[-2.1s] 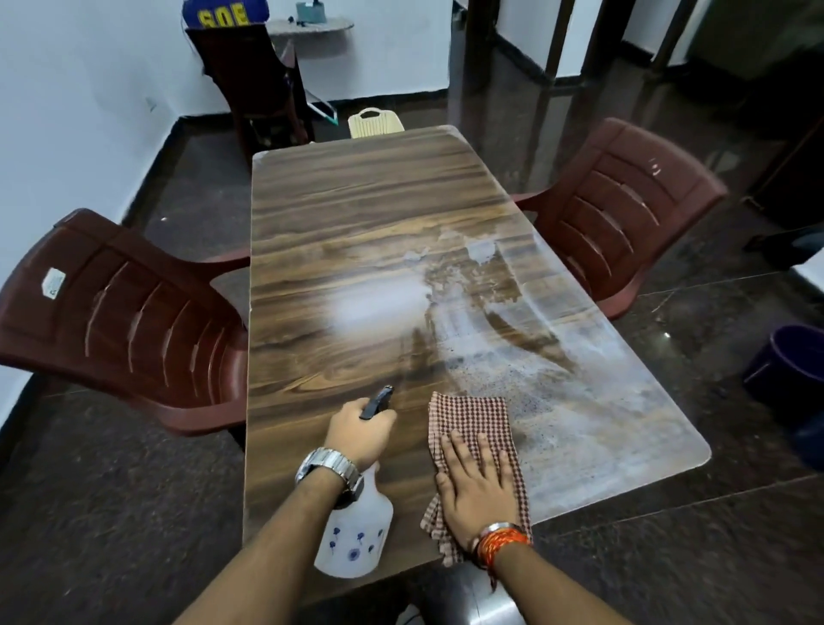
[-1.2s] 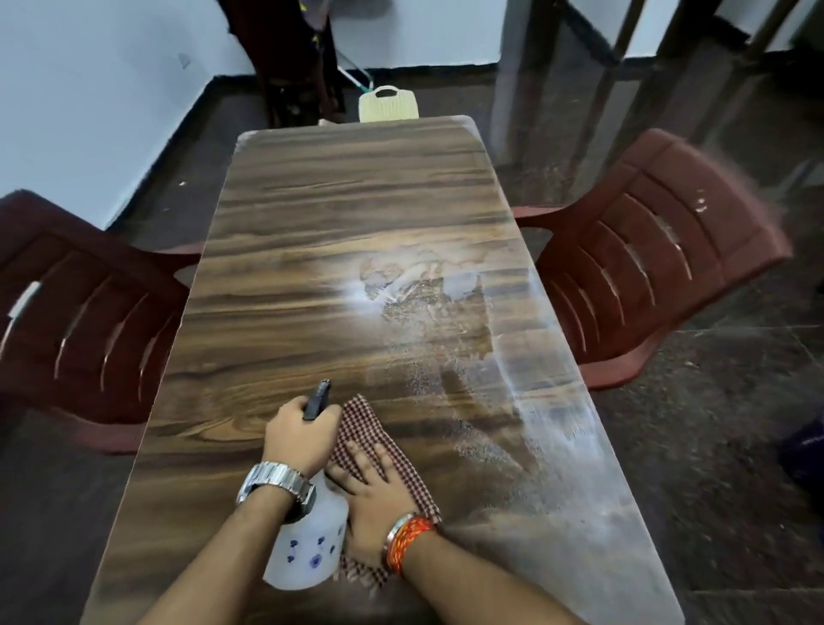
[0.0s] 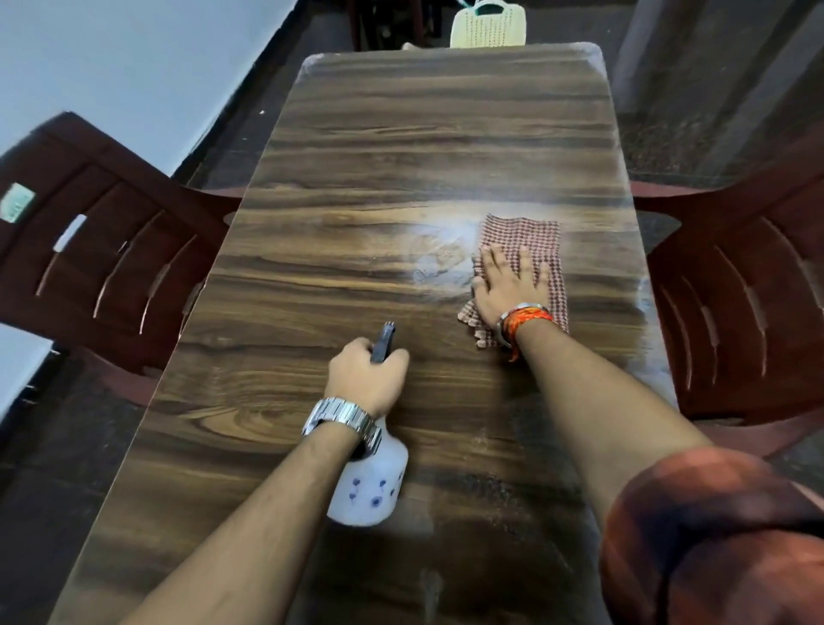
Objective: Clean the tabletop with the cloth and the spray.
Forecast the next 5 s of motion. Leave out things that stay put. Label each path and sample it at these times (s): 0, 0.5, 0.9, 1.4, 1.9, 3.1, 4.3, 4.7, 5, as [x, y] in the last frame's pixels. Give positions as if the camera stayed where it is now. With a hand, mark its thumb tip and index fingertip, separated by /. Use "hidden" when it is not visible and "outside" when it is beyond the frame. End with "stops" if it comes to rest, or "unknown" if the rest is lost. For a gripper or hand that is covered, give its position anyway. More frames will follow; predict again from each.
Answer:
white spray bottle with blue flowers and black nozzle: [371, 460] [386, 445] [353, 487] [380, 582] outside outside outside outside outside
red and white checkered cloth: [518, 277] [460, 288] [427, 324] [498, 576] outside outside [600, 375] [623, 549] [638, 517]
left hand: [401, 348]/[392, 362] [410, 334]/[403, 351] [382, 368]/[373, 385] [415, 445]/[406, 461] [357, 580]/[351, 580] outside [544, 504]/[547, 537] [573, 567]/[611, 614] [655, 533]/[675, 570]
right hand: [479, 278]/[485, 247] [433, 305]/[427, 274] [394, 341]/[385, 313] [473, 620]/[450, 559] outside outside [582, 395]/[551, 359] outside/[592, 604] [689, 593]/[628, 586]

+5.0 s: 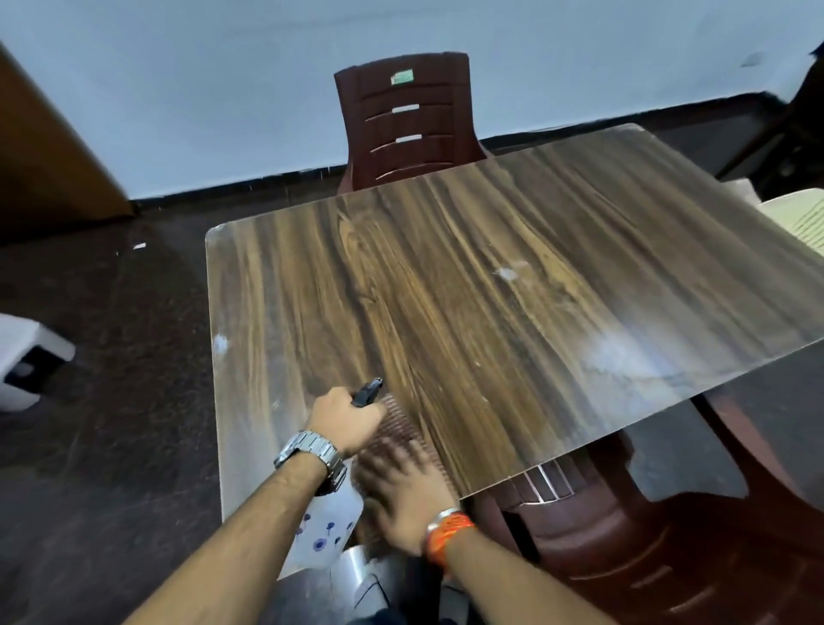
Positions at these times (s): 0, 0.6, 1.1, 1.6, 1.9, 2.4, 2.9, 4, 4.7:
white spray bottle with blue flowers and black nozzle: [328, 509] [337, 484] [353, 431] [286, 453] [204, 515] [181, 536] [287, 586] outside outside
red and white checkered cloth: [402, 464] [436, 439] [522, 325] [426, 277] [247, 363] [293, 522] [450, 506] outside outside
left hand: [378, 408]/[364, 424] [390, 389]/[378, 405] [389, 348]/[378, 358] [299, 361]/[292, 371] [209, 400]/[198, 422] [203, 428]/[187, 442] [332, 479]/[323, 491] outside outside
right hand: [369, 504]/[357, 468] [401, 460]/[399, 425] [495, 323]/[504, 300] [392, 286]/[404, 265] [216, 393]/[211, 368] [234, 572]/[226, 544] [447, 541]/[429, 500] outside outside

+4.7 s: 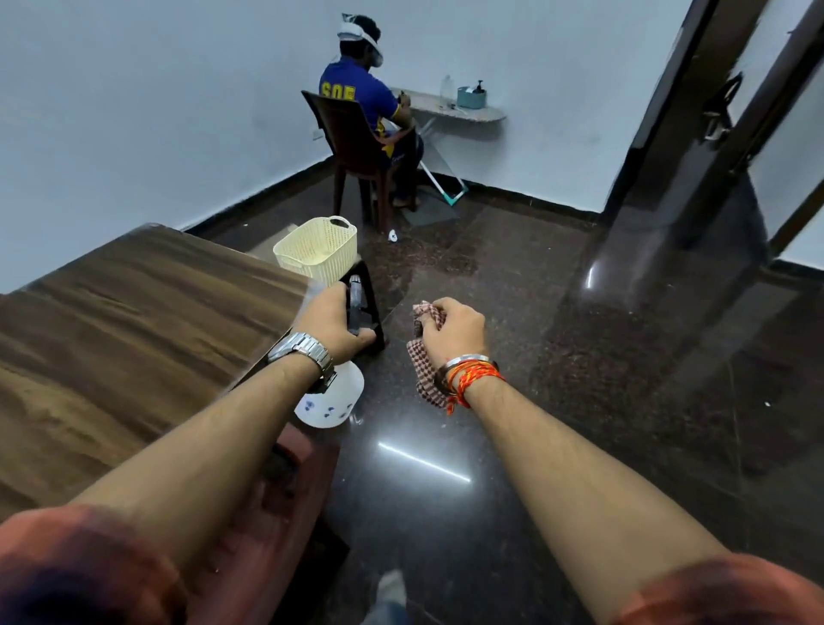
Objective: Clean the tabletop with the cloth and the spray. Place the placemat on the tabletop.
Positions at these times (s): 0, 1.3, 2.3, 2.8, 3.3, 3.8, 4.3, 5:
white spray bottle with blue flowers and black nozzle: [333, 380] [327, 226] [312, 262] [312, 264] [312, 264] [312, 264] [312, 264] hidden
red and white checkered cloth: [427, 354] [349, 228] [328, 272] [336, 275] [336, 275] [336, 275] [336, 275] hidden
grey-brown woven placemat: [273, 244] [273, 244] [273, 244] [279, 237] [282, 255] [264, 210] [229, 194] [187, 322]
left hand: [370, 330]/[351, 311] [331, 203]/[311, 199] [309, 249]/[296, 245] [263, 229]/[251, 234] [266, 248]/[251, 256] [255, 209]/[241, 206] [197, 180]/[184, 190] [172, 322]/[165, 341]
right hand: [423, 307]/[428, 311] [346, 197]/[346, 195] [326, 241]/[322, 243] [289, 212]/[288, 213] [290, 234]/[290, 226] [266, 197]/[258, 190] [199, 148]/[204, 148] [154, 293]/[143, 291]

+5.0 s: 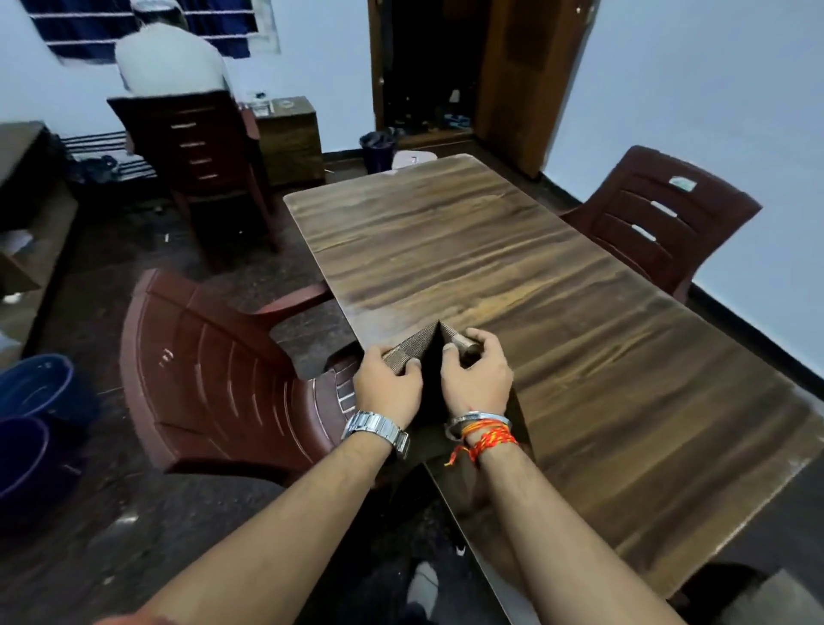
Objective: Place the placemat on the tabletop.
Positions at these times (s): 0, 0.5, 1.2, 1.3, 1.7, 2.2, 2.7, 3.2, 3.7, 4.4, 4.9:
grey-brown woven placemat: [435, 380] [407, 274] [409, 334] [410, 332] [416, 323] [415, 317] [418, 313] [408, 318] [424, 323] stops
left hand: [412, 356]/[395, 349] [354, 230]/[346, 240] [379, 335]/[349, 320] [387, 334]/[350, 319] [403, 346]/[360, 314] [403, 340]/[366, 310] [411, 351]/[380, 314] [412, 350]/[379, 314] [440, 347]/[424, 310] outside/[782, 624] outside
right hand: [453, 341]/[465, 334] [440, 215]/[455, 207] [407, 312]/[420, 296] [397, 317]/[414, 300] [398, 308]/[418, 289] [396, 301]/[419, 286] [393, 323]/[391, 305] [436, 298]/[460, 282] [470, 351]/[494, 325] outside outside

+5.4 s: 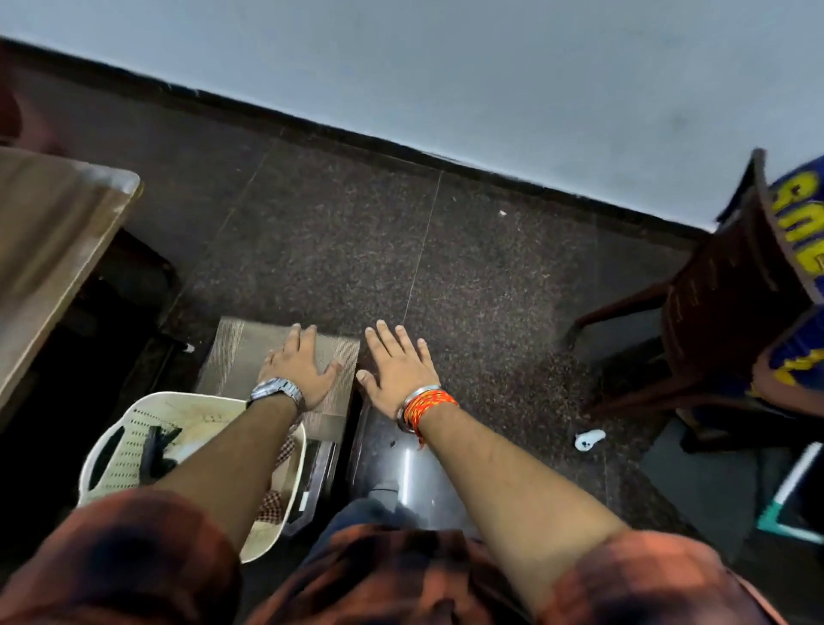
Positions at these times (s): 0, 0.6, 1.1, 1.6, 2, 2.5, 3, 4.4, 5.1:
grey-brown woven placemat: [277, 374] [277, 374] [277, 374] [237, 310] [27, 108] outside outside outside outside
left hand: [341, 357]/[310, 323] [341, 314]/[292, 312] [325, 314]/[292, 352] [252, 254]/[242, 281] outside outside outside outside outside
right hand: [364, 368]/[373, 325] [357, 300]/[335, 275] [318, 294]/[287, 288] [252, 248]/[233, 260] [28, 48]/[59, 99] outside outside outside outside

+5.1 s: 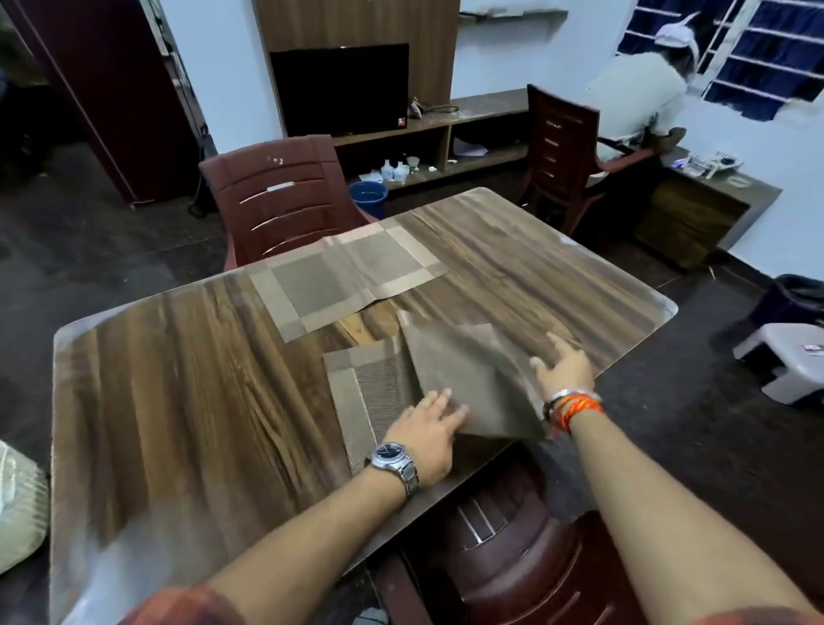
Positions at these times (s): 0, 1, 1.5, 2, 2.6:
grey-brown woven placemat: [431, 393] [425, 413] [423, 406] [423, 403] [429, 405]
left hand: [447, 434]/[462, 402] [467, 450]/[453, 399] [468, 433]/[460, 380] [470, 444]/[464, 380] [473, 452]/[466, 386]
right hand: [530, 363]/[543, 342] [460, 450]/[454, 415] [469, 432]/[460, 397] [468, 421]/[464, 395] [472, 425]/[468, 399]

